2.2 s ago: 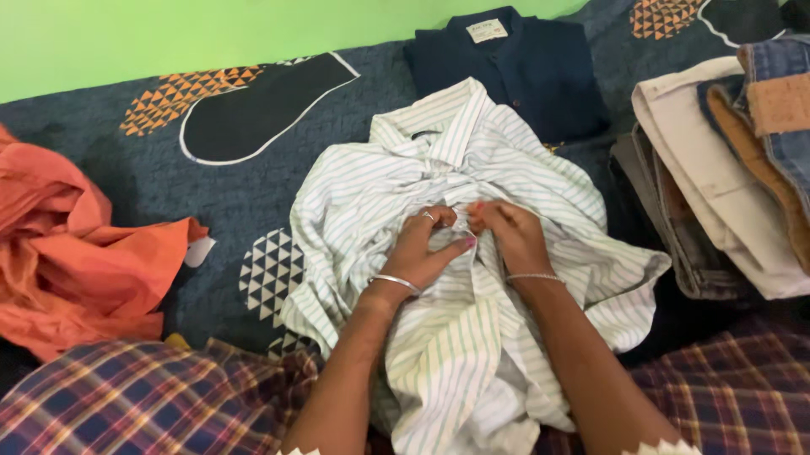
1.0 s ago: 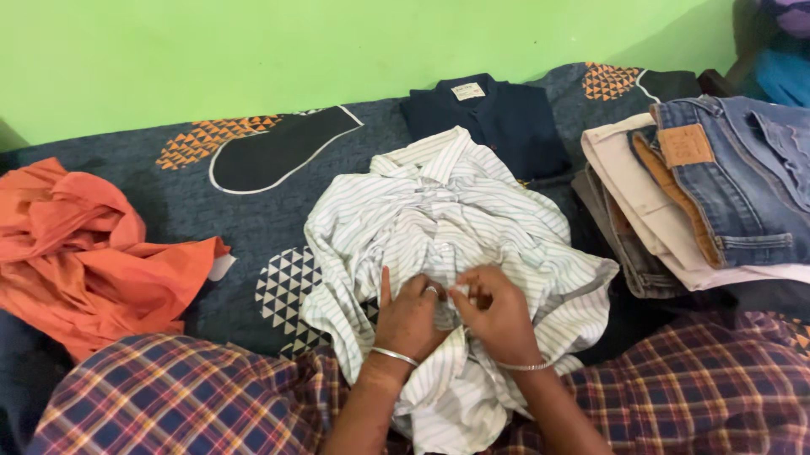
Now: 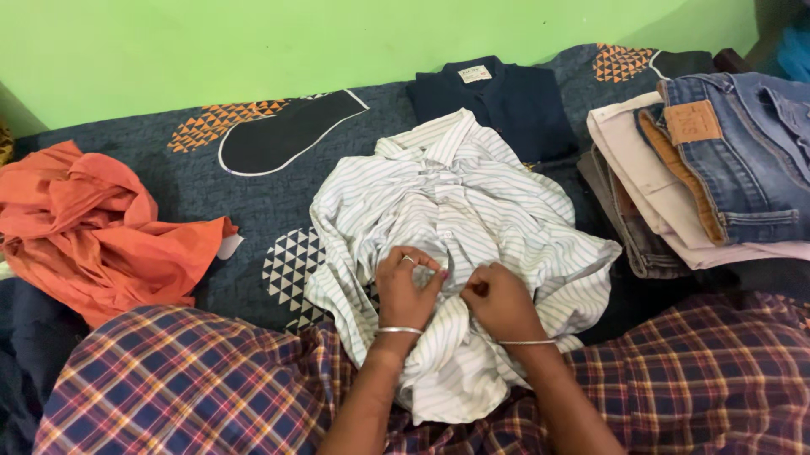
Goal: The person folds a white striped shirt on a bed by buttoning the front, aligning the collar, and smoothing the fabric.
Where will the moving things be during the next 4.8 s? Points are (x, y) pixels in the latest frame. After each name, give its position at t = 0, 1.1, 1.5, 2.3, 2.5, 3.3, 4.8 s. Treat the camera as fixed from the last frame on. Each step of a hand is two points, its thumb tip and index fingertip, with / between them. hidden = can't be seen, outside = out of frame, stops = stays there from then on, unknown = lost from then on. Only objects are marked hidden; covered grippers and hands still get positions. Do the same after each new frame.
left hand: (443, 273)/(434, 270) (464, 314)/(471, 316) (451, 284)/(446, 276) (452, 279)/(450, 275) (453, 279)/(451, 272) (445, 272)/(443, 270) (439, 270)/(432, 257)
right hand: (463, 296)/(474, 291) (479, 255)/(489, 249) (465, 270)/(475, 258) (469, 272)/(473, 265) (464, 274)/(469, 265) (468, 269)/(470, 254) (447, 283)/(454, 272)

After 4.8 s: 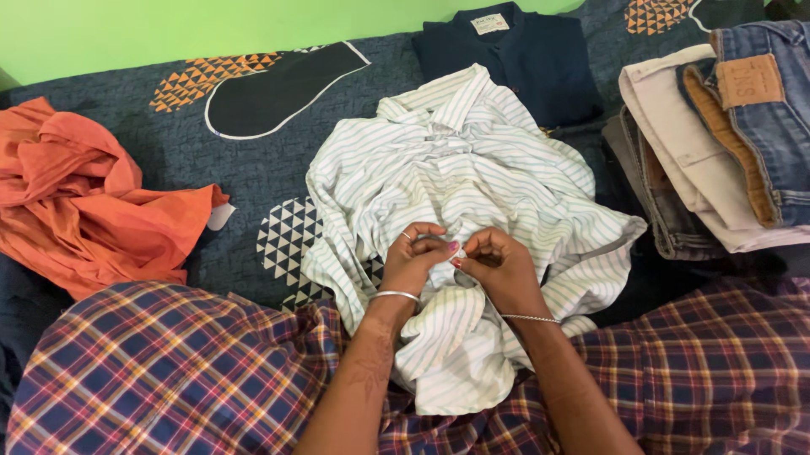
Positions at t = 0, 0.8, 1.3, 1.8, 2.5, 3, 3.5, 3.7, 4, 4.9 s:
white striped shirt: (459, 227) (463, 231) (461, 239) (457, 248) (470, 296) (471, 279) (478, 290) (491, 296) (514, 268) (541, 277)
left hand: (451, 249)/(443, 234) (450, 254)/(454, 239) (464, 313)/(455, 314) (470, 288)/(443, 222) (437, 269)/(419, 250) (428, 228)/(417, 208) (415, 235)/(379, 201) (411, 237)/(400, 208) (321, 14)/outside unknown
right hand: (459, 263)/(467, 252) (485, 247)/(479, 243) (478, 301)/(475, 263) (475, 267)/(483, 208) (507, 280)/(517, 255) (481, 235)/(511, 176) (535, 217)/(540, 209) (582, 230)/(585, 222) outside unknown

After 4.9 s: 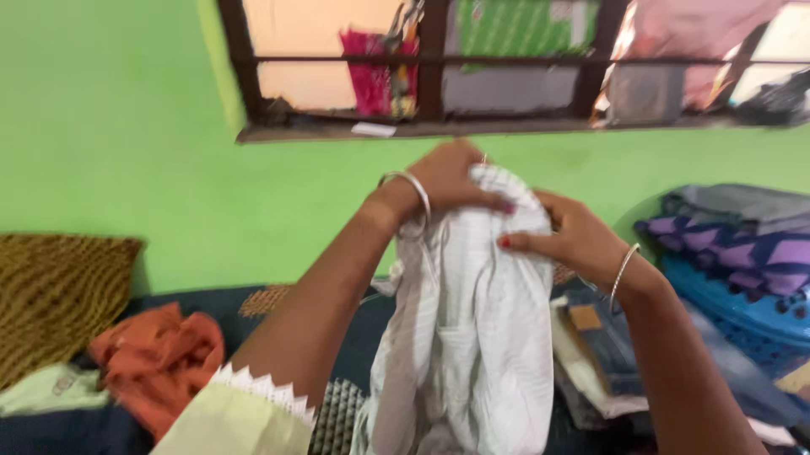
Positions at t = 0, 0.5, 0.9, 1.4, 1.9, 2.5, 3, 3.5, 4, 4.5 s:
white striped shirt: (466, 316) (447, 327) (425, 328) (443, 292) (474, 396) (456, 305) (428, 240) (443, 308) (429, 351) (431, 361)
left hand: (503, 216)/(480, 191) (428, 185)/(420, 165) (406, 169)/(405, 163) (355, 204)/(343, 199) (407, 383)/(405, 358) (400, 279)/(399, 266) (370, 255)/(375, 225) (343, 307)/(343, 299) (342, 337)/(335, 326) (328, 381)/(330, 374)
right hand: (506, 230)/(508, 214) (513, 314)/(509, 307) (464, 389)/(464, 357) (563, 198)/(556, 199) (493, 398)/(492, 380) (506, 293)/(511, 282) (484, 276)/(481, 246) (489, 376)/(496, 362) outside/(424, 436) (497, 367)/(513, 358)

